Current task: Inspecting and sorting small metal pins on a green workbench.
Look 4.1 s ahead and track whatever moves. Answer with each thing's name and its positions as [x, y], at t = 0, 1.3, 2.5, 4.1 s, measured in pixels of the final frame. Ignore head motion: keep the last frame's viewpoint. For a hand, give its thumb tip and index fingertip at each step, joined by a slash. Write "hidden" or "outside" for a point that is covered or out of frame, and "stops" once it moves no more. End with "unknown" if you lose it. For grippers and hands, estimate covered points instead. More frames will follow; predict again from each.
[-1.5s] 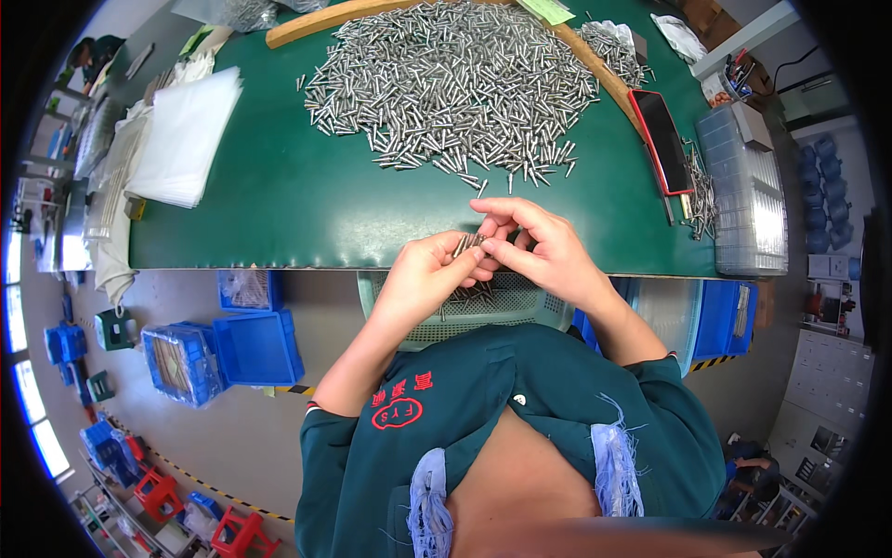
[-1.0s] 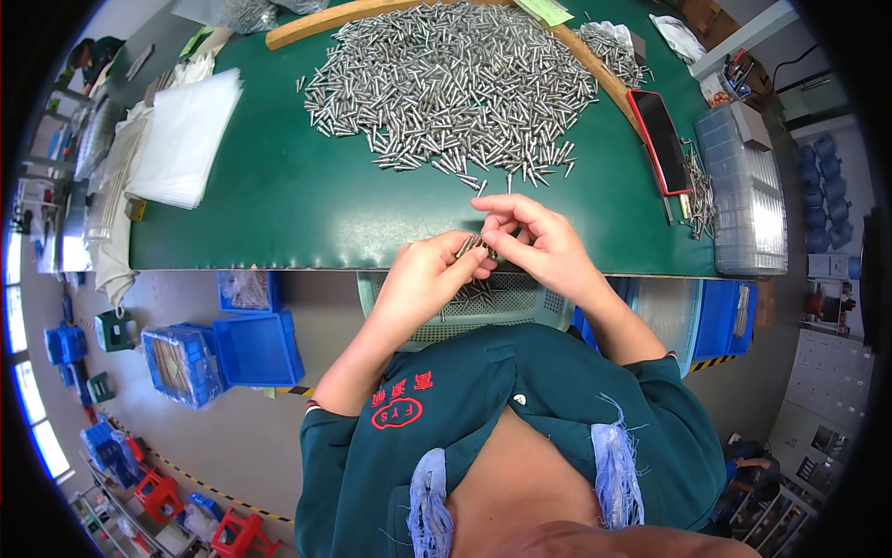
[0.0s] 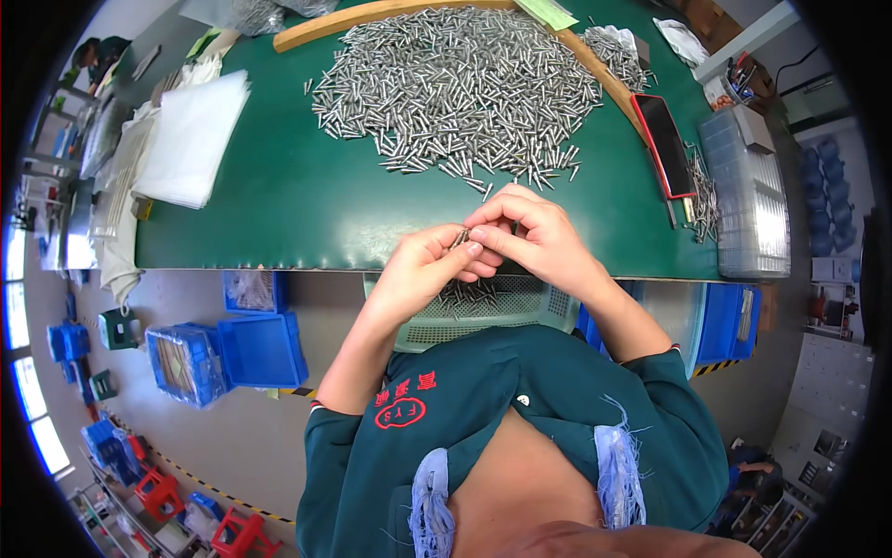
left hand: [472, 240]/[489, 240] [472, 241]/[476, 238] [471, 226]/[474, 232] [452, 209]/[450, 194]
right hand: [482, 232]/[473, 222] [483, 240]/[475, 226] [488, 225]/[491, 217] [507, 215]/[498, 191]

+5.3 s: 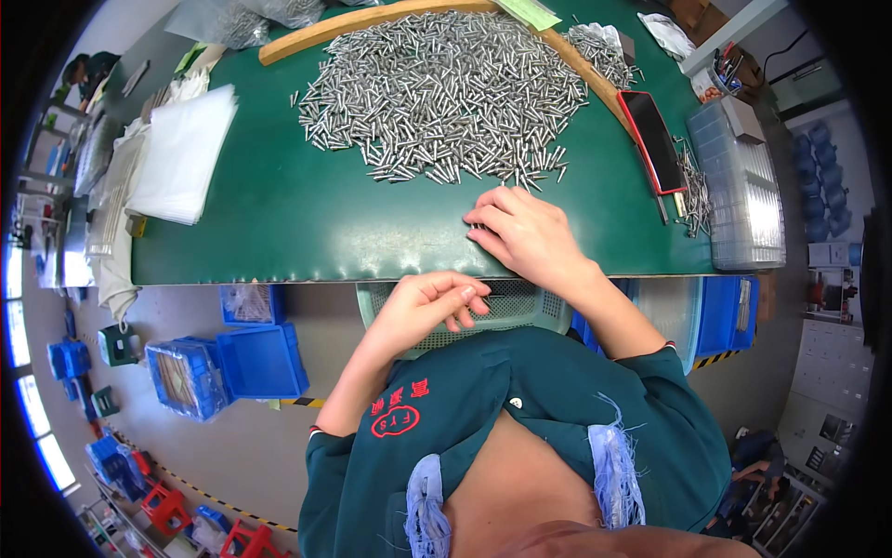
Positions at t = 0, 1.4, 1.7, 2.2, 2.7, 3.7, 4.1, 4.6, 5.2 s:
small bunch of metal pins: [474, 226] [469, 256] [492, 241] [488, 268] hidden hidden hidden hidden hidden
left hand: [466, 286]/[483, 284] [475, 263]/[482, 264] [476, 270]/[487, 257] [425, 206]/[424, 194] [453, 216]/[446, 205] [447, 178]/[442, 145] [459, 234]/[455, 187] [419, 231]/[419, 219] [416, 237]/[411, 224]
right hand: [475, 237]/[477, 223] [481, 261]/[468, 242] [492, 220]/[476, 227] [474, 279]/[464, 273] [474, 225]/[476, 211] [490, 210]/[491, 149] [486, 263]/[477, 201] [492, 236]/[481, 218] [473, 249]/[481, 232]

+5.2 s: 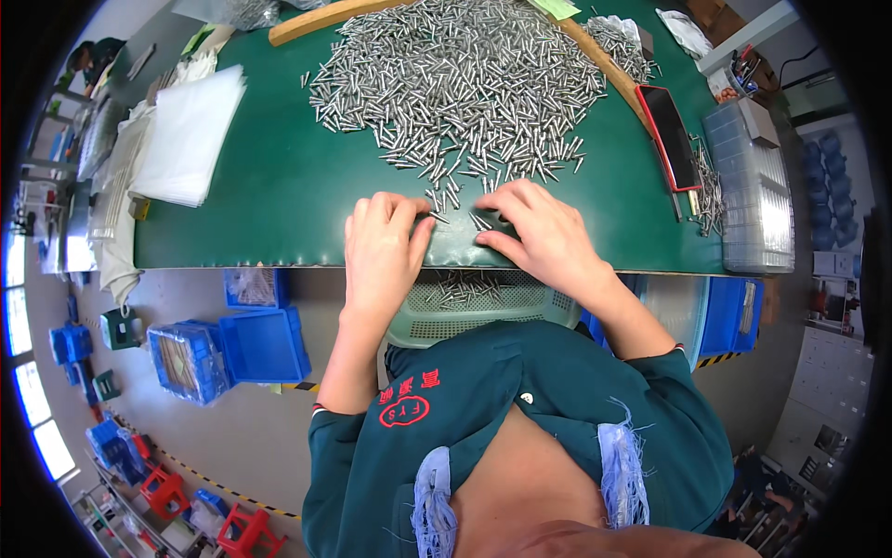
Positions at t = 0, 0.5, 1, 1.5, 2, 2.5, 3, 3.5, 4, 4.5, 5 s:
small bunch of metal pins: [481, 220] [471, 240] [488, 229] [495, 224] [502, 233] [496, 235] [495, 231] [495, 241] [506, 236] [502, 239] [504, 273]
left hand: [428, 224]/[423, 210] [434, 215]/[431, 197] [448, 225]/[445, 215] [474, 221]/[478, 204] [472, 224]/[466, 210] [467, 232]/[460, 222] [474, 267]/[477, 258] [494, 295]/[504, 297] [491, 251]/[488, 238] [484, 275]/[487, 270] [494, 270]/[519, 279]
right hand: [486, 238]/[495, 221] [474, 248]/[477, 232] [494, 238]/[488, 223] [514, 242]/[513, 223] [503, 244]/[503, 227] [497, 248]/[498, 222] [494, 245]/[501, 223] [496, 254]/[506, 236] [518, 250]/[514, 224] [501, 250]/[506, 233] [514, 286]/[504, 268]

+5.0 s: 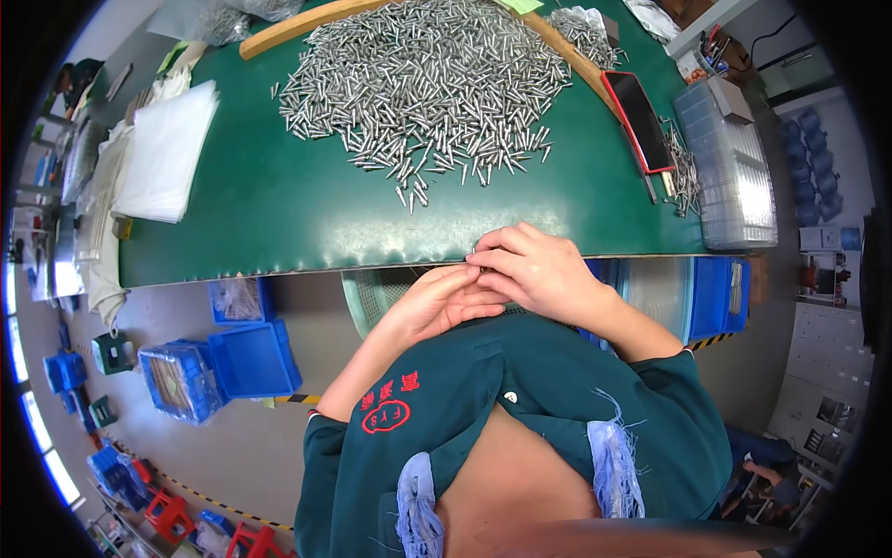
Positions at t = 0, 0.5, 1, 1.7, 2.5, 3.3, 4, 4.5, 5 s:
small bunch of metal pins: [479, 265] [483, 253] [470, 224] [469, 212] [466, 217] [443, 213] [465, 227] [472, 238] [455, 223]
left hand: [470, 264]/[496, 271] [475, 258]/[498, 262] [459, 227]/[482, 226] [463, 223]/[477, 218] [460, 224]/[462, 219] [440, 221]/[460, 219] [458, 240]/[467, 240] [411, 203]/[427, 182] [431, 210]/[443, 183]
right hand: [490, 277]/[479, 260] [491, 264]/[468, 233] [484, 229]/[469, 203] [482, 221]/[466, 192] [478, 211]/[467, 204] [472, 224]/[461, 218] [474, 205]/[465, 215] [473, 215]/[461, 229] [464, 213]/[458, 217]

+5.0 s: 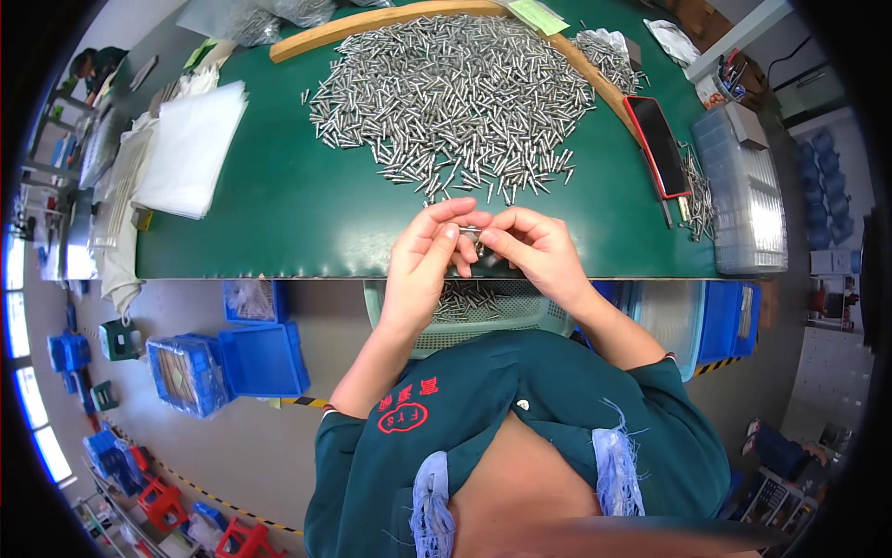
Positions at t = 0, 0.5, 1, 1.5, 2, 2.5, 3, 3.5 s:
small bunch of metal pins: [478, 241] [485, 277] hidden hidden hidden hidden hidden hidden
small bunch of metal pins: hidden hidden [450, 215] [460, 232] [461, 239] [458, 245] [484, 280] [485, 281]
left hand: [456, 227]/[469, 201] [402, 206]/[408, 175] [433, 228]/[444, 197] [428, 222]/[429, 209] [441, 234]/[430, 224] [437, 259]/[435, 251] [473, 292]/[496, 288] [480, 288]/[498, 287]
right hand: [488, 232]/[481, 235] [485, 263]/[476, 271] [464, 236]/[458, 223] [466, 248]/[468, 234] [475, 252]/[468, 223] [460, 257]/[455, 226] [486, 290]/[481, 272] [496, 285]/[471, 261]

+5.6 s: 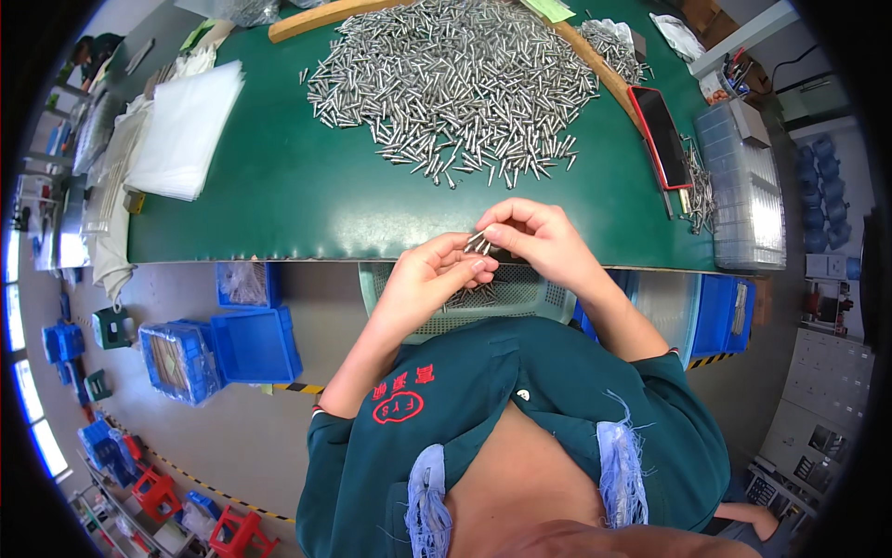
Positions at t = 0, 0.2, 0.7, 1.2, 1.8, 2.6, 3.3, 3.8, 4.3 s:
small bunch of metal pins: [479, 244] [501, 225] [492, 232] [475, 278] hidden hidden hidden hidden hidden
small bunch of metal pins: hidden hidden hidden hidden [443, 182] [461, 227] [459, 229] [459, 230] [481, 274]
left hand: [474, 255]/[484, 246] [472, 256]/[484, 240] [463, 238]/[468, 221] [458, 272]/[462, 256] [424, 199]/[434, 175] [429, 228]/[439, 210] [434, 238]/[443, 227] [465, 287]/[477, 278] [469, 271]/[492, 273]
right hand: [486, 229]/[478, 228] [504, 206]/[486, 212] [497, 217]/[478, 225] [485, 279]/[475, 275] [467, 215]/[454, 185] [477, 236]/[472, 217] [462, 245]/[467, 219] [460, 244]/[461, 223] [484, 289]/[473, 268]

